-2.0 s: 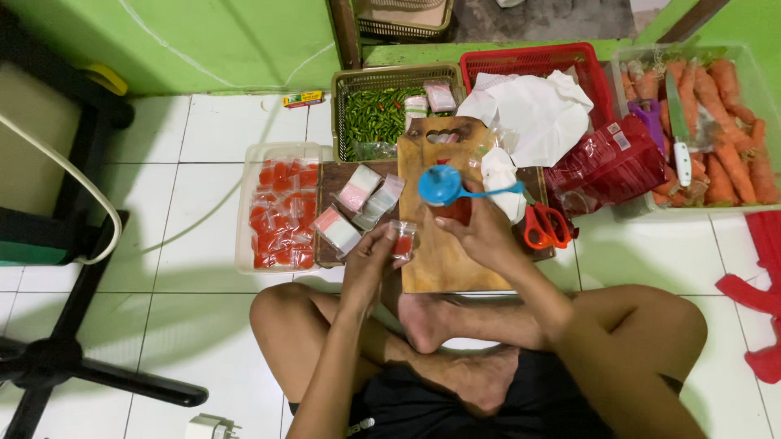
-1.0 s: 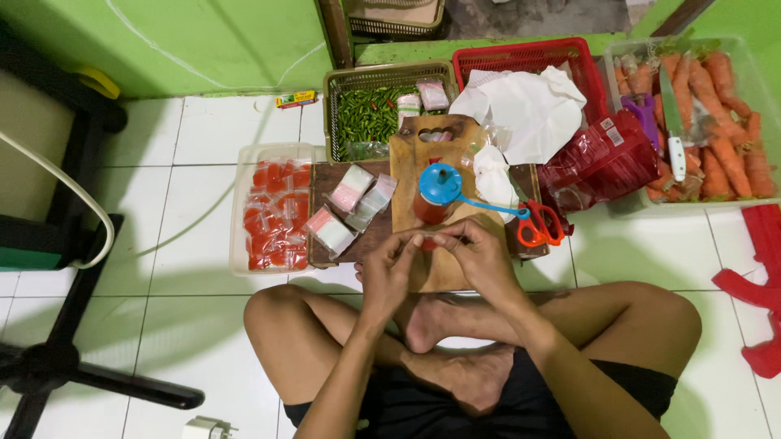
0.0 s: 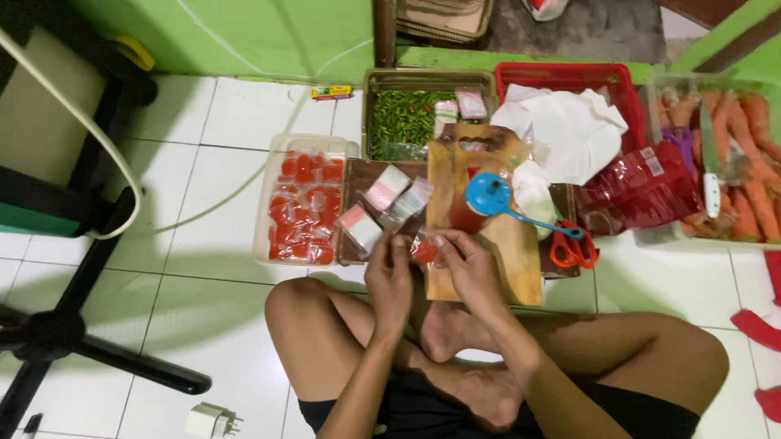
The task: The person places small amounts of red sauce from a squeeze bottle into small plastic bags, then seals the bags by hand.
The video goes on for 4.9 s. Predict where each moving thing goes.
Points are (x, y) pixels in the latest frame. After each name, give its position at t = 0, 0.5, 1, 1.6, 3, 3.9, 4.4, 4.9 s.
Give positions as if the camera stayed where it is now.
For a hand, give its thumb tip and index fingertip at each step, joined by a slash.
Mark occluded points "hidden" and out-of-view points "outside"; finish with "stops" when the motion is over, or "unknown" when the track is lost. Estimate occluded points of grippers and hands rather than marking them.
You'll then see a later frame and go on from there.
red sauce squeeze bottle with blue cap: (478, 204) (478, 204) (478, 204) (478, 204) (478, 204) (486, 206) (459, 222) (462, 232)
small clear plastic zip bag: hidden (392, 238) (451, 250) (463, 259) (463, 254) (420, 237) (421, 249) (424, 256)
left hand: (398, 240)/(398, 226) (371, 232)/(380, 230) (446, 251)/(453, 239) (475, 275)/(464, 261) (467, 269)/(464, 245) (429, 248)/(419, 227) (439, 257)/(426, 233) (432, 254)/(435, 242)
right hand: (439, 238)/(432, 230) (403, 232)/(401, 230) (452, 254)/(455, 233) (479, 263)/(468, 260) (463, 265)/(460, 264) (512, 218)/(496, 184) (474, 202)/(462, 197) (471, 215)/(467, 214)

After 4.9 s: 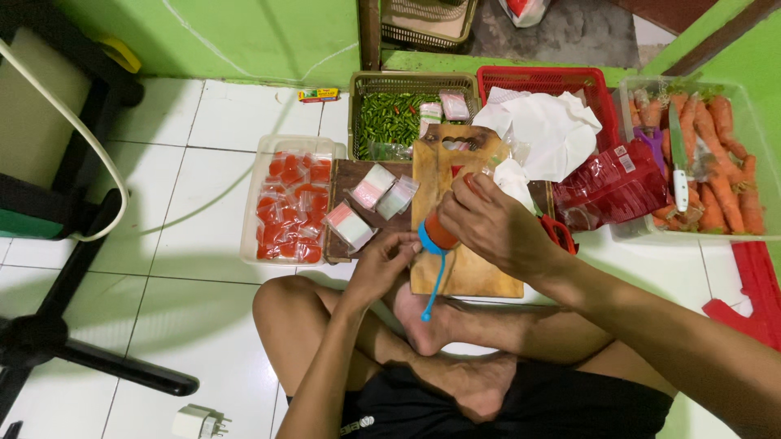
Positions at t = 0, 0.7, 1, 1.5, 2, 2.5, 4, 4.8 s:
red sauce squeeze bottle with blue cap: (449, 222) (448, 226) (449, 228) (454, 229) (467, 224) (465, 202) stops
small clear plastic zip bag: (414, 250) (415, 258) (417, 259) (421, 262) (415, 261) (427, 244) (444, 247) hidden
left hand: (421, 248)/(424, 236) (419, 243)/(426, 239) (421, 244)/(427, 240) (420, 245)/(426, 242) (417, 241)/(420, 240) (429, 245)/(416, 223) (440, 243)/(448, 239) (349, 216)/(353, 205)
right hand: (458, 206)/(454, 206) (453, 207)/(445, 210) (460, 211)/(452, 217) (463, 213)/(454, 218) (474, 217)/(464, 208) (450, 231)/(466, 200) (449, 245)/(451, 236) (373, 200)/(373, 188)

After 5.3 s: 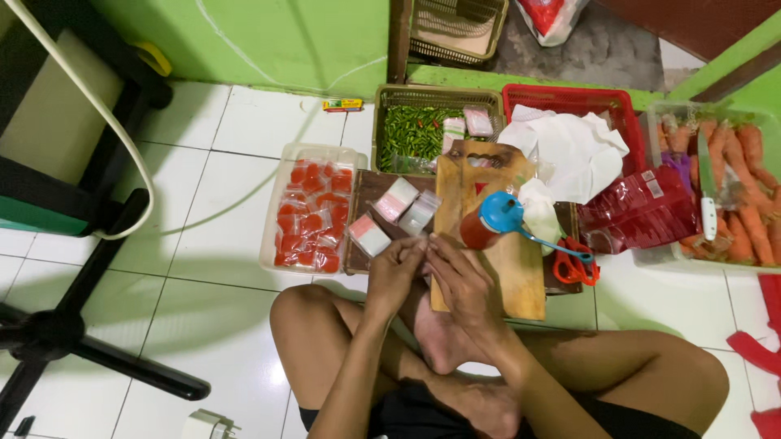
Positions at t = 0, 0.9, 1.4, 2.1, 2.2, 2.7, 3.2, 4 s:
red sauce squeeze bottle with blue cap: (491, 221) (491, 221) (491, 221) (491, 221) (491, 221) (488, 219) (484, 223) (507, 190)
small clear plastic zip bag: (425, 245) (474, 268) (483, 273) (474, 265) (470, 266) (437, 246) (430, 242) (425, 249)
left hand: (423, 245)/(425, 239) (482, 278)/(475, 272) (491, 297)/(494, 248) (474, 286)/(472, 252) (470, 284)/(468, 258) (444, 256)/(431, 235) (441, 251)/(425, 231) (435, 256)/(421, 235)
right hand: (427, 262)/(424, 252) (487, 271)/(475, 273) (484, 274)/(492, 274) (472, 275)/(468, 274) (471, 278)/(465, 276) (472, 248)/(510, 232) (477, 258)/(511, 207) (524, 183)/(512, 163)

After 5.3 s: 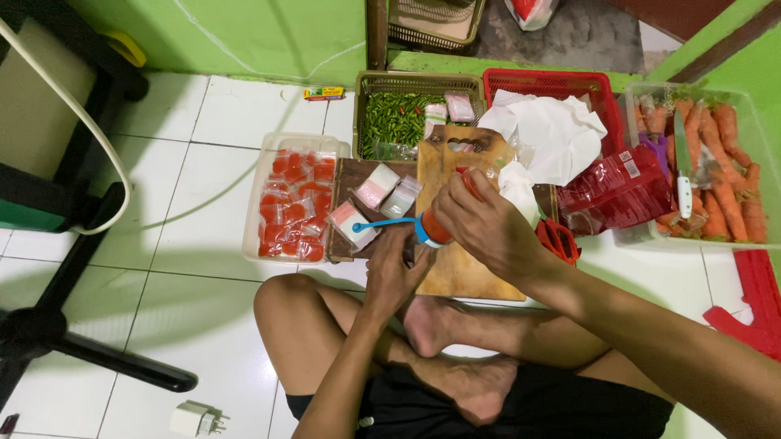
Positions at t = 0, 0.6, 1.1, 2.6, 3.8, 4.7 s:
red sauce squeeze bottle with blue cap: (448, 215) (450, 217) (473, 214) stops
small clear plastic zip bag: (411, 249) (410, 249) (397, 232) (433, 242) (329, 197) hidden
left hand: (432, 249)/(418, 228) (430, 248)/(416, 228) (406, 234)/(388, 218) (434, 234)/(435, 232) (350, 235)/(330, 222) (423, 232)/(424, 228)
right hand: (466, 208)/(451, 203) (471, 204)/(460, 205) (473, 237)/(479, 196) (438, 243)/(439, 233) (374, 205)/(371, 191) (433, 237)/(428, 230)

